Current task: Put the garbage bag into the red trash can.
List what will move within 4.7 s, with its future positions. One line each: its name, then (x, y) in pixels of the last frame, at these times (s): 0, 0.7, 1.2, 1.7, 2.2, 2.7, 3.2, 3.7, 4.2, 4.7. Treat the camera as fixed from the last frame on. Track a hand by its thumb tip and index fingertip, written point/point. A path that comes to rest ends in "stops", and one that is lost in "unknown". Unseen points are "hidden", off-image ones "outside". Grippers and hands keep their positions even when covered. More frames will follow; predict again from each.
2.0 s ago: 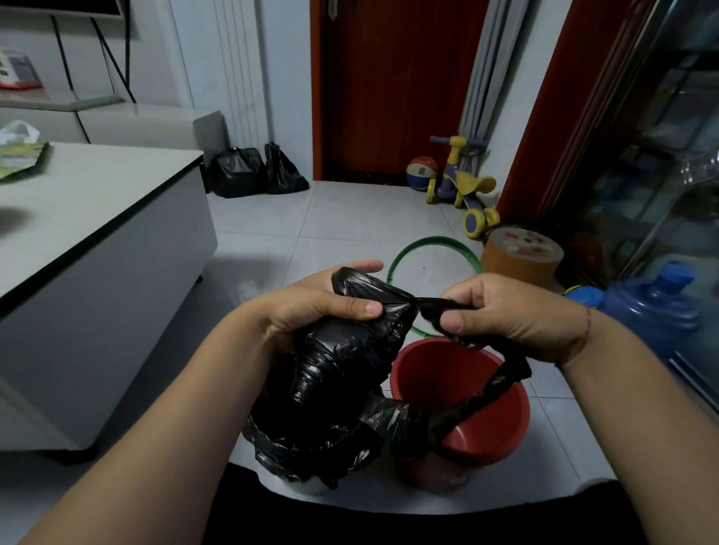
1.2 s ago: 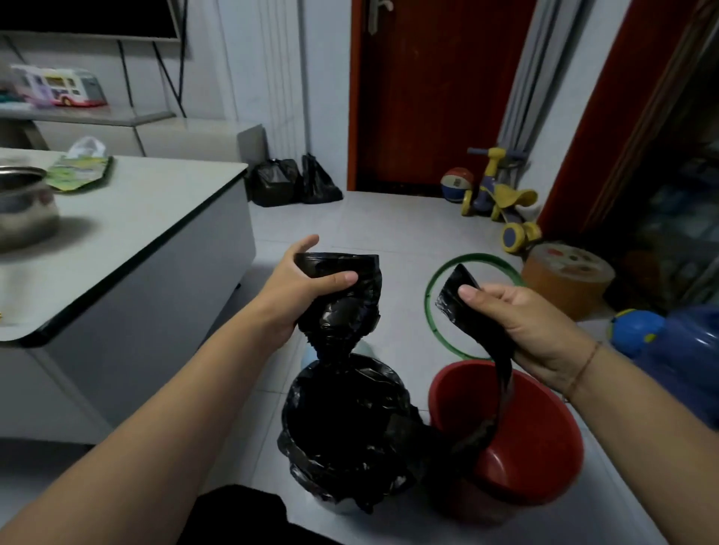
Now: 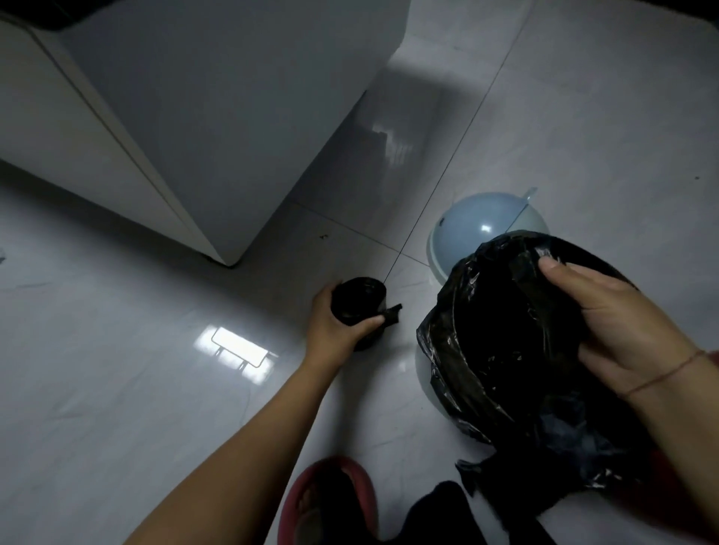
roll of black garbage bags: (361, 308) (413, 290) (413, 290) hidden hidden hidden hidden hidden hidden hidden
black garbage bag: (556, 393) (548, 393) (568, 402) outside hidden hidden hidden hidden hidden hidden
left hand: (381, 320)/(342, 281) (381, 295)/(363, 275) (401, 270)/(383, 247) outside unknown
right hand: (534, 260)/(514, 265) (529, 271)/(510, 276) (566, 254)/(544, 258) unknown

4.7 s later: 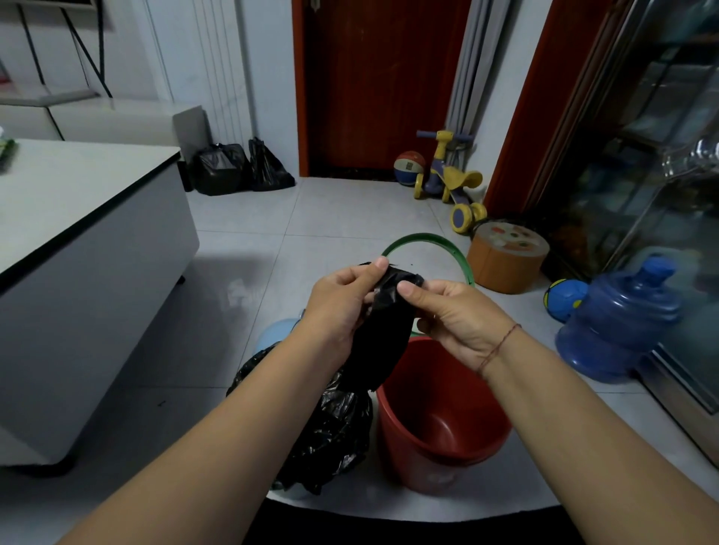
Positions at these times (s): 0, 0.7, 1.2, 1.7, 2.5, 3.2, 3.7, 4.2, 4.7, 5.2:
black garbage bag: (380, 326) (420, 329) (404, 317) (376, 322) (398, 369) (384, 279) (409, 286) (416, 327) (387, 312) (425, 303)
left hand: (388, 257)/(390, 276) (411, 294)/(417, 292) (357, 263)/(356, 263) (370, 253)/(374, 260) (400, 283)/(398, 290) (328, 263)/(332, 265) (327, 249)/(337, 267) (403, 285)/(400, 293) (364, 272)/(375, 279) (356, 269)/(373, 278)
right hand: (396, 286)/(386, 294) (418, 249)/(380, 291) (468, 245)/(478, 294) (394, 305)/(386, 315) (384, 301)/(381, 303) (455, 262)/(469, 271) (483, 258)/(477, 261) (447, 250)/(437, 261) (449, 300)/(456, 304) (486, 286)/(483, 284)

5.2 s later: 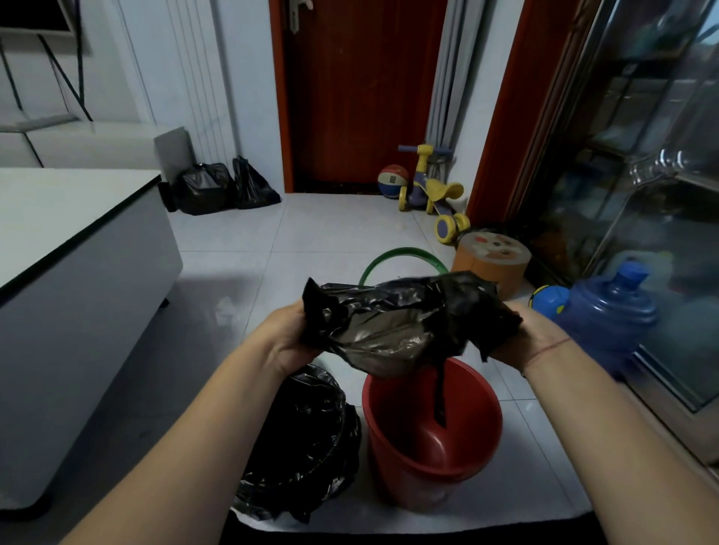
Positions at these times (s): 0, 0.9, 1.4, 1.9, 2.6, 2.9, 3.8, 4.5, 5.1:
black garbage bag: (404, 321) (405, 339) (397, 335) (392, 323) (412, 338) (405, 334) (420, 319) (428, 318) (406, 314)
left hand: (335, 290)/(352, 298) (372, 298)/(380, 314) (355, 306)/(351, 317) (348, 296)/(358, 318) (378, 391)/(385, 375) (379, 329)/(391, 335) (388, 322)/(390, 331) (406, 315)/(414, 326) (338, 264)/(371, 294)
right hand: (464, 302)/(460, 300) (421, 352)/(411, 335) (433, 356)/(426, 345) (437, 332)/(419, 324) (427, 315)/(422, 313) (422, 305)/(413, 308) (447, 296)/(442, 296) (465, 299)/(452, 301) (455, 309)/(440, 313)

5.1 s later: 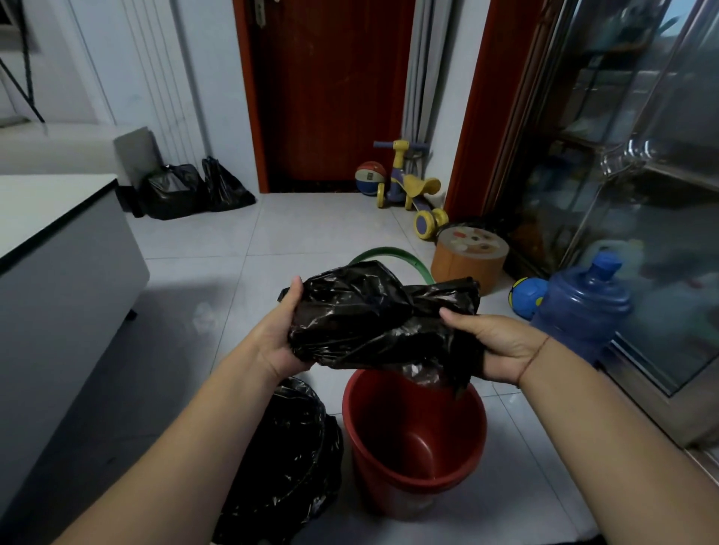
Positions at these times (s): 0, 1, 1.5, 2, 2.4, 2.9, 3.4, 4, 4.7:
black garbage bag: (382, 323) (398, 334) (413, 335) (395, 339) (398, 341) (409, 343) (418, 356) (425, 372) (421, 412)
left hand: (308, 272)/(344, 303) (358, 337)/(358, 331) (358, 323)/(369, 325) (328, 327)/(334, 332) (340, 322)/(349, 332) (365, 350)/(356, 347) (374, 347)/(381, 359) (364, 349)/(359, 366) (386, 385)/(358, 380)
right hand: (434, 314)/(419, 319) (432, 343)/(422, 326) (472, 333)/(476, 325) (446, 332)/(438, 340) (432, 352)/(424, 343) (462, 337)/(463, 330) (457, 316)/(443, 326) (455, 342)/(450, 352) (464, 394)/(476, 381)

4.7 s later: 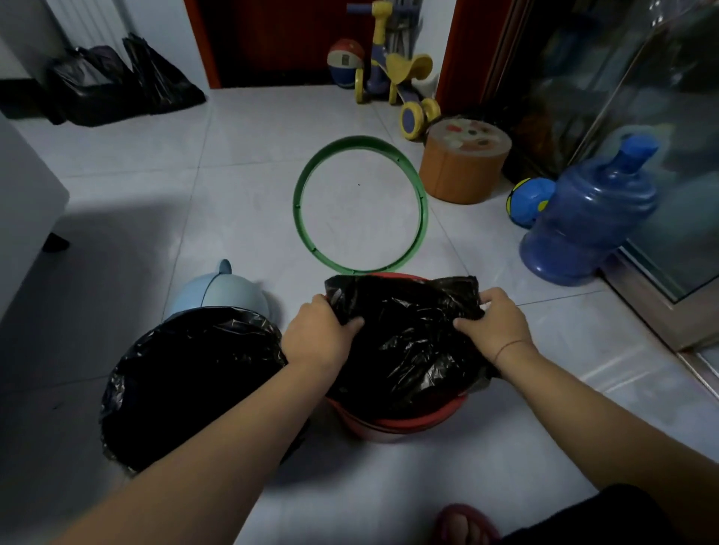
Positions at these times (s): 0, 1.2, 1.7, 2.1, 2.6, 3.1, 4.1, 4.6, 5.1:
black garbage bag: (402, 343) (398, 336) (394, 334) (399, 336) (411, 333) (397, 327) (386, 334) stops
left hand: (358, 314)/(324, 309) (335, 271)/(326, 273) (312, 286)/(319, 291) (340, 260)/(334, 265) (384, 316)/(386, 285) (375, 287)/(392, 252) (380, 292)/(345, 269) (381, 316)/(339, 276) (375, 298)/(343, 320)
right hand: (455, 319)/(471, 302) (458, 271)/(463, 281) (460, 294)/(461, 307) (457, 283)/(454, 272) (463, 272)/(456, 267) (401, 301)/(399, 284) (392, 299)/(409, 271) (403, 295)/(417, 274) (402, 278)/(429, 310)

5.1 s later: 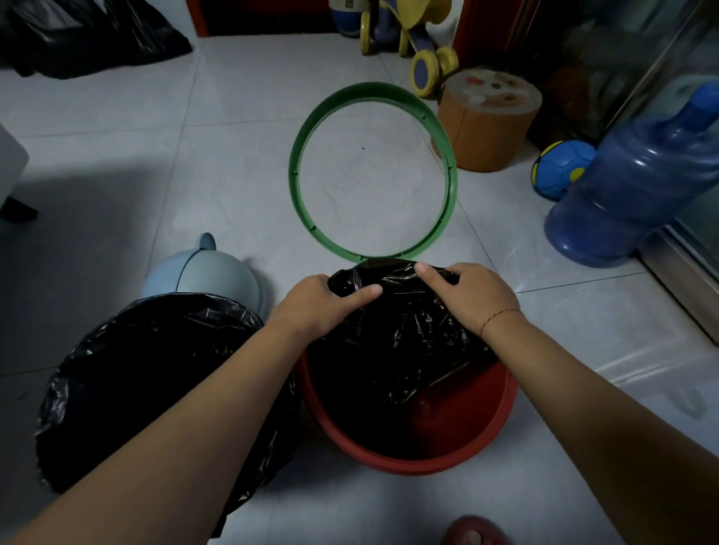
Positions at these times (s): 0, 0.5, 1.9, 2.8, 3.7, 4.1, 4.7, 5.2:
black garbage bag: (395, 337) (412, 365) (421, 363) (441, 389) (446, 408) (446, 421) (427, 355) (418, 353)
left hand: (382, 286)/(341, 311) (348, 286)/(341, 323) (300, 309)/(321, 334) (382, 501)/(380, 373) (365, 502)/(352, 428) (343, 482)/(348, 477) (340, 422)/(342, 419) (336, 441)/(335, 433)
right hand: (416, 261)/(447, 300) (488, 305)/(462, 313) (536, 360)/(490, 370) (514, 480)/(499, 367) (528, 515)/(545, 441) (528, 526)/(542, 470) (495, 425)/(520, 403) (499, 427)/(520, 404)

